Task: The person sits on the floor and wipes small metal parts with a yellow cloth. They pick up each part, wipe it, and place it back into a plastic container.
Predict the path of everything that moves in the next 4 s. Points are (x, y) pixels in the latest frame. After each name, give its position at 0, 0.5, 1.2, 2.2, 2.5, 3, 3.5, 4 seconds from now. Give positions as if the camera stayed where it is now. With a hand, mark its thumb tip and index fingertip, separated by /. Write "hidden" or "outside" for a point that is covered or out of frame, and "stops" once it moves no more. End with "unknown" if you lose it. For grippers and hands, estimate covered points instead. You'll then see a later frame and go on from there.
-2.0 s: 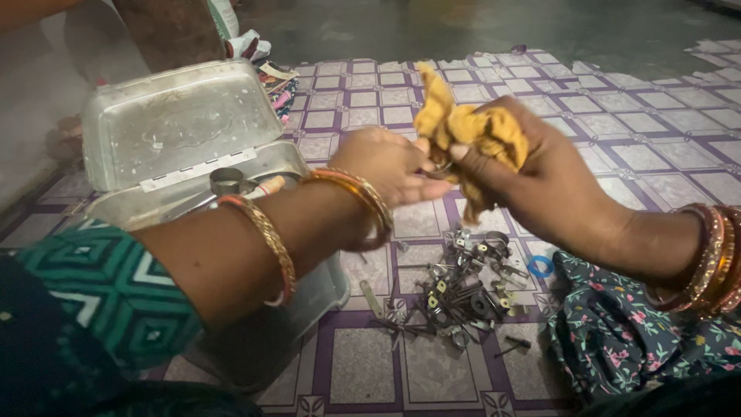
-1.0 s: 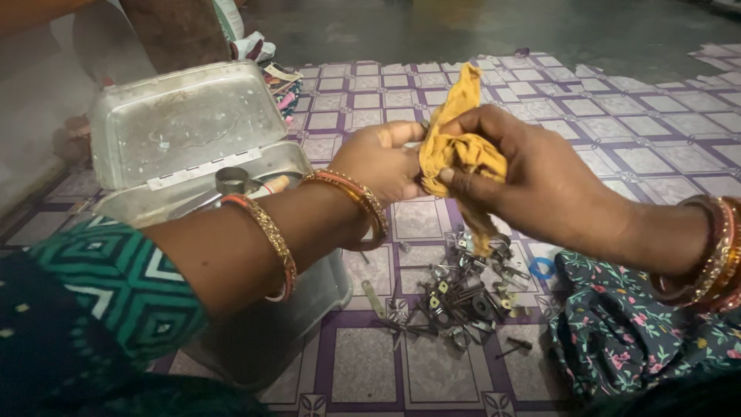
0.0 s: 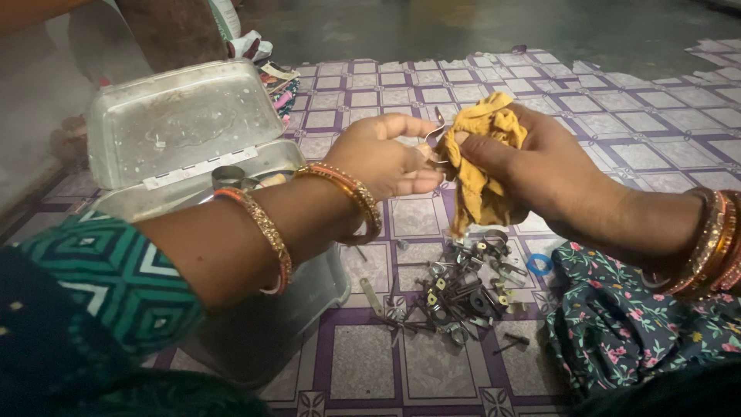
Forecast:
yellow cloth: (484, 151) (472, 143) (485, 166) (461, 183) (481, 196) (477, 184) (469, 142) (469, 168)
brass saddle clamp: (437, 139) (430, 176) (430, 159) (436, 168) (438, 171) (435, 161) (413, 172) (427, 206)
left hand: (424, 155)/(434, 134) (428, 152)/(440, 177) (437, 150)/(442, 165) (447, 167)/(438, 194) (452, 166)/(445, 187) (453, 164)/(434, 175) (417, 167)/(425, 165) (426, 190)/(425, 194)
right hand: (474, 142)/(470, 138) (462, 156)/(465, 146) (456, 150)/(455, 150) (442, 203)/(454, 171) (448, 173)/(460, 194) (450, 163)/(454, 168) (446, 157)/(450, 141) (445, 159)/(447, 165)

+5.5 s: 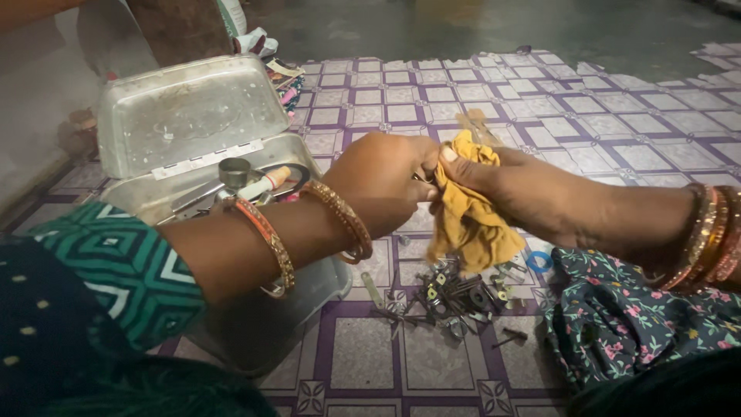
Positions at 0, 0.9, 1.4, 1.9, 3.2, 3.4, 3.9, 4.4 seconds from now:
yellow cloth: (472, 208) (444, 179) (378, 146) (285, 144) (269, 190) (301, 177) (418, 179) (444, 183)
brass saddle clamp: (424, 177) (415, 171) (346, 146) (273, 169) (266, 221) (274, 205) hidden hidden
left hand: (436, 190)/(429, 178) (397, 176)/(397, 162) (311, 155)/(313, 139) (233, 169)/(244, 154) (247, 224)/(247, 203) (256, 212)/(261, 182) (351, 227)/(363, 184) (398, 237)/(403, 185)
right hand: (453, 158)/(441, 171) (417, 142)/(405, 159) (353, 148)/(345, 126) (266, 170)/(257, 139) (273, 212)/(265, 195) (303, 201)/(293, 183) (395, 201)/(391, 172) (419, 200)/(410, 175)

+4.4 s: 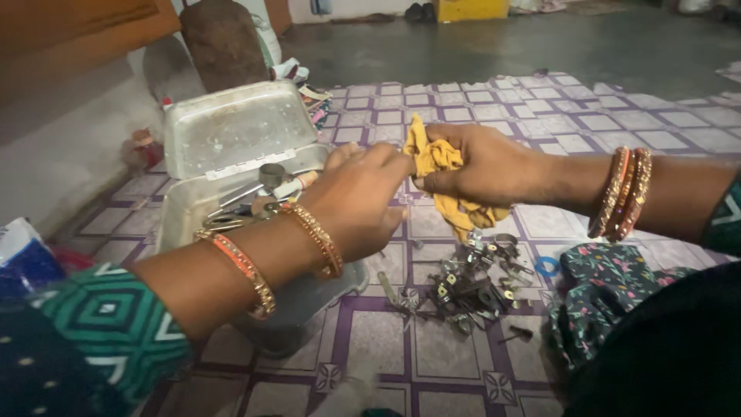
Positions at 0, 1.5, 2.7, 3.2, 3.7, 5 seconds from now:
yellow cloth: (442, 171) (488, 231) (478, 275) (473, 271) (472, 259) (452, 227)
left hand: (404, 213)/(408, 171) (465, 227)/(464, 206) (440, 281)/(442, 277) (431, 273)/(434, 270) (451, 263)/(444, 256) (442, 241)/(445, 234)
right hand: (422, 184)/(415, 166) (469, 226)/(473, 214) (471, 282)/(472, 273) (464, 278)/(470, 267) (460, 252)/(463, 252) (447, 244)/(450, 236)

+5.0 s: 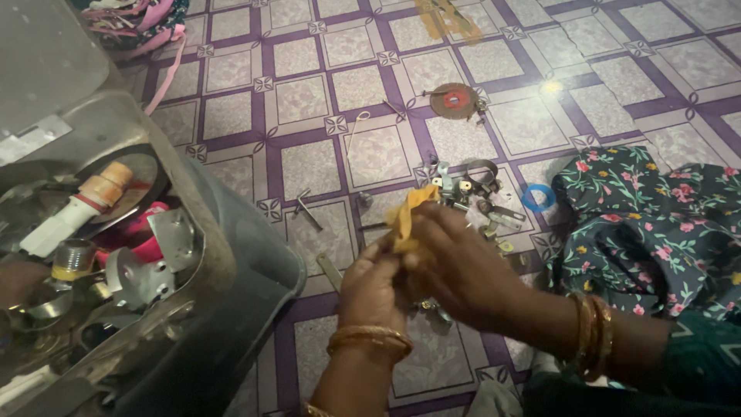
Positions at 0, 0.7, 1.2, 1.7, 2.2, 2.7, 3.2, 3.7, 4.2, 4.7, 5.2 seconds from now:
yellow cloth: (412, 220) (421, 226) (402, 213) (435, 207) (438, 243) (437, 209) (416, 241) (434, 217) (426, 226) (436, 225) (445, 213)
brass saddle clamp: hidden hidden hidden (392, 223) (416, 234) (397, 230) (389, 231) (382, 231) (389, 230) (397, 230) (397, 234)
left hand: (400, 243)/(402, 224) (403, 241)/(415, 226) (375, 228)/(391, 211) (382, 231)/(383, 217) (404, 234)/(412, 226) (396, 234)/(395, 226) (377, 233)/(384, 206) (379, 232)/(374, 209) (413, 241)/(426, 220) (393, 237)/(405, 222) (384, 231)/(387, 225)
right hand: (409, 257)/(412, 232) (413, 220)/(415, 218) (418, 271)/(401, 239) (439, 225)/(434, 202) (421, 210)/(413, 225) (429, 232)/(429, 211) (416, 290)/(412, 248) (447, 243)/(434, 218) (420, 246)/(421, 229) (433, 229)/(438, 215) (437, 215)/(446, 201)

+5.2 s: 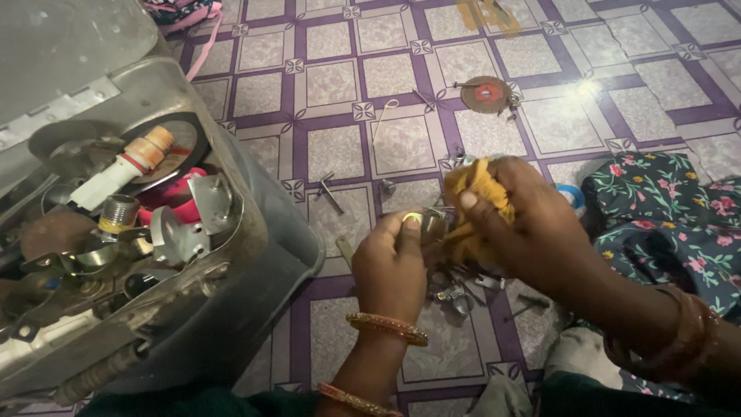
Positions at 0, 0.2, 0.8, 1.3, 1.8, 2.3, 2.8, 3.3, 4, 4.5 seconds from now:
yellow cloth: (477, 203) (439, 211) (468, 221) (465, 210) (478, 220) (478, 223) (462, 258) (455, 213) (289, 163) (58, 207)
brass saddle clamp: (426, 220) (430, 219) (445, 217) (433, 213) (445, 220) (459, 227) (431, 241) hidden hidden (161, 219)
left hand: (413, 216)/(415, 211) (423, 229)/(428, 212) (450, 225)/(441, 212) (429, 222)/(435, 228) (456, 241)/(451, 230) (450, 244)/(445, 229) (420, 243)/(426, 224) (436, 225)/(420, 221) (59, 232)/(66, 214) outside
right hand: (470, 203)/(479, 190) (436, 259)/(434, 211) (455, 239)/(454, 219) (469, 221)/(466, 181) (464, 205)/(454, 203) (469, 196)/(453, 199) (440, 242)/(437, 230) (432, 232)/(429, 211) (226, 188)/(228, 105) (79, 225)/(35, 175)

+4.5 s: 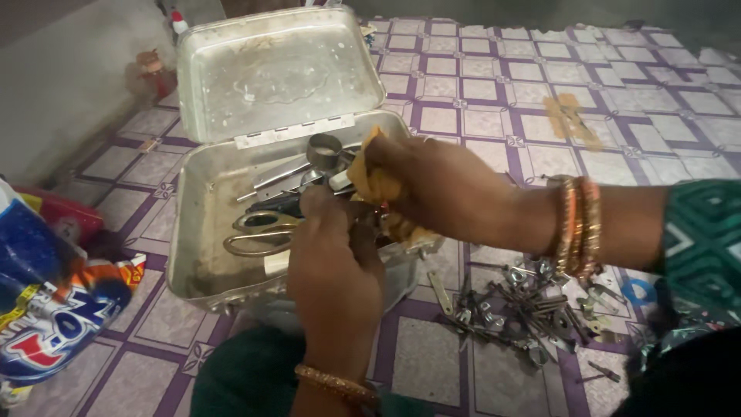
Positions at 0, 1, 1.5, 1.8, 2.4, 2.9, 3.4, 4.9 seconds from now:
yellow cloth: (380, 183) (493, 180) (570, 195) (584, 212) (586, 241) (559, 260) (549, 280) (623, 241)
brass saddle clamp: (361, 208) (341, 213) (341, 213) (341, 213) (341, 213) hidden hidden hidden
pile of screws and small metal parts: (527, 307) (527, 307) (527, 307) (527, 307) (527, 307) (556, 289) (550, 298) (580, 287)
left hand: (361, 224)/(360, 212) (491, 219)/(479, 182) (551, 221)/(548, 181) (561, 233)/(532, 195) (551, 253)/(541, 226) (554, 299)/(541, 260) (532, 313)/(520, 283) (552, 265)/(553, 234)
right hand: (387, 195)/(375, 164) (493, 200)/(485, 159) (547, 200)/(548, 165) (574, 204)/(556, 183) (578, 244)/(579, 224) (563, 288)/(563, 251) (556, 312)/(550, 267) (630, 248)/(618, 216)

